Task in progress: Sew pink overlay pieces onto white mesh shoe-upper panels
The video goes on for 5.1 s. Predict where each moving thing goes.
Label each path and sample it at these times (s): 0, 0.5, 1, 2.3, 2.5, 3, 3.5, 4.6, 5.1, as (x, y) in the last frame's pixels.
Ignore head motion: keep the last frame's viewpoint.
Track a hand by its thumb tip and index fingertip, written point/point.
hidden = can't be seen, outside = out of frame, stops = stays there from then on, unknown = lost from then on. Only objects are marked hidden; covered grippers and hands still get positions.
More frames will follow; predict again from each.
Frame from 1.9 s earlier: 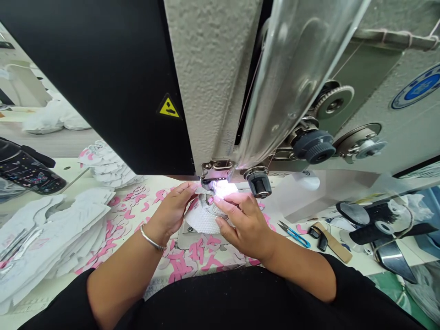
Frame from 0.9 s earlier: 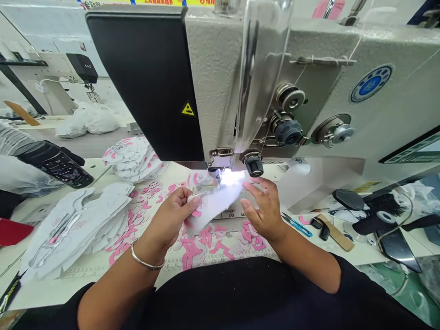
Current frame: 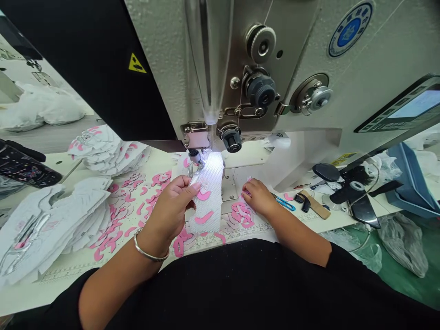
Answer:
left hand: (201, 185)/(196, 190) (199, 186)/(198, 193) (198, 191)/(199, 197) (200, 209)/(197, 218) (198, 215)/(197, 220) (199, 220)/(197, 225) (198, 224)/(197, 227) (206, 237)/(207, 235) (206, 236)/(207, 234)
right hand: (244, 193)/(243, 192) (243, 193)/(243, 194) (244, 191)/(244, 193) (236, 203)/(234, 193) (231, 215)/(232, 210) (228, 216)/(231, 215) (246, 201)/(243, 202) (247, 210)/(241, 208) (244, 207)/(246, 210)

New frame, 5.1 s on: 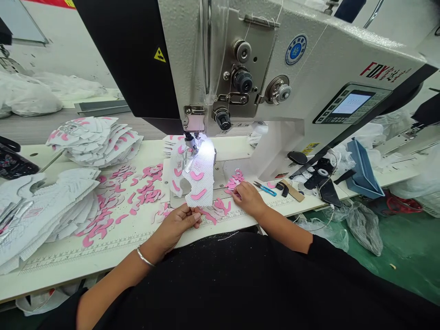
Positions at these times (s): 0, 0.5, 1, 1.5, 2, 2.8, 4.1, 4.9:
right hand: (233, 194)/(235, 196) (246, 187)/(240, 187) (241, 195)/(240, 194) (243, 193)/(239, 192) (239, 198)/(236, 198) (242, 189)/(238, 186) (226, 199)/(224, 199) (233, 187)/(231, 186)

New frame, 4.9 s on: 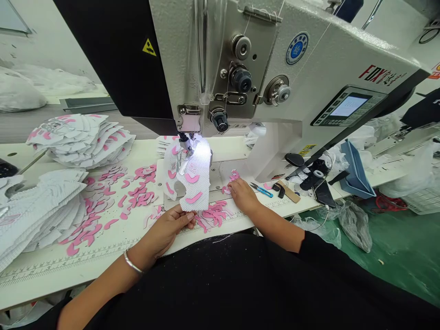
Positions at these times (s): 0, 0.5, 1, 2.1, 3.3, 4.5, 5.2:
white mesh shoe-upper panel: (191, 176) (191, 176) (191, 176) (191, 176) (196, 188) (188, 183) (183, 174)
pink curved overlay piece: hidden hidden (226, 187) (195, 189) (195, 159) (193, 159) (192, 155)
left hand: (193, 214)/(196, 211) (194, 214)/(197, 210) (194, 214)/(196, 211) (195, 192)/(192, 195) (191, 161)/(188, 165) (189, 159)/(186, 163) (193, 154)/(187, 161)
right hand: (229, 188)/(227, 187) (227, 190)/(225, 187) (230, 188)/(228, 187) (196, 196)/(198, 194) (198, 155)/(202, 157) (209, 164)/(194, 156) (205, 164)/(197, 156)

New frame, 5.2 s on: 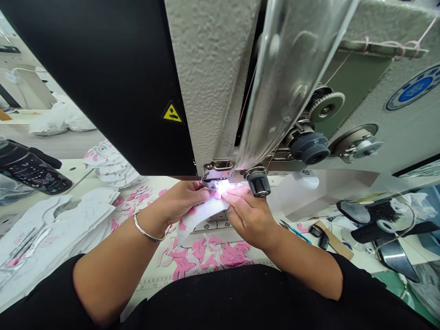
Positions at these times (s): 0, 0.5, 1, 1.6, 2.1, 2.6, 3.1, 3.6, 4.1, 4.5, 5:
white mesh shoe-upper panel: (205, 211) (206, 211) (205, 209) (205, 208) (209, 207) (220, 195) (220, 194) (222, 195) (223, 196) (223, 198) (221, 199)
pink curved overlay piece: (217, 194) (218, 194) (219, 193) (219, 194) (219, 192) (223, 189) stops

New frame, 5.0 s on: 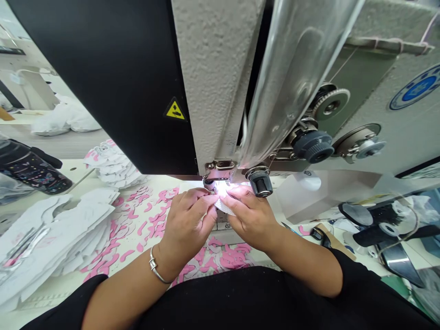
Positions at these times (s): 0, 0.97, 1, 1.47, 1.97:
white mesh shoe-upper panel: (222, 200) (222, 196) (222, 196) (227, 190) (232, 190)
left hand: (211, 206)/(218, 197) (207, 202)/(212, 194) (207, 202)/(212, 193) (188, 219)/(197, 211) (172, 234)/(180, 230)

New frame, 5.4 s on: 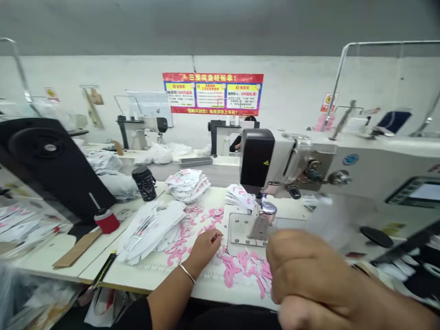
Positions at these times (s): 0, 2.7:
black patterned thermos: (145, 183) (203, 247)
right hand: (285, 322)/(275, 321) (205, 298)/(200, 233)

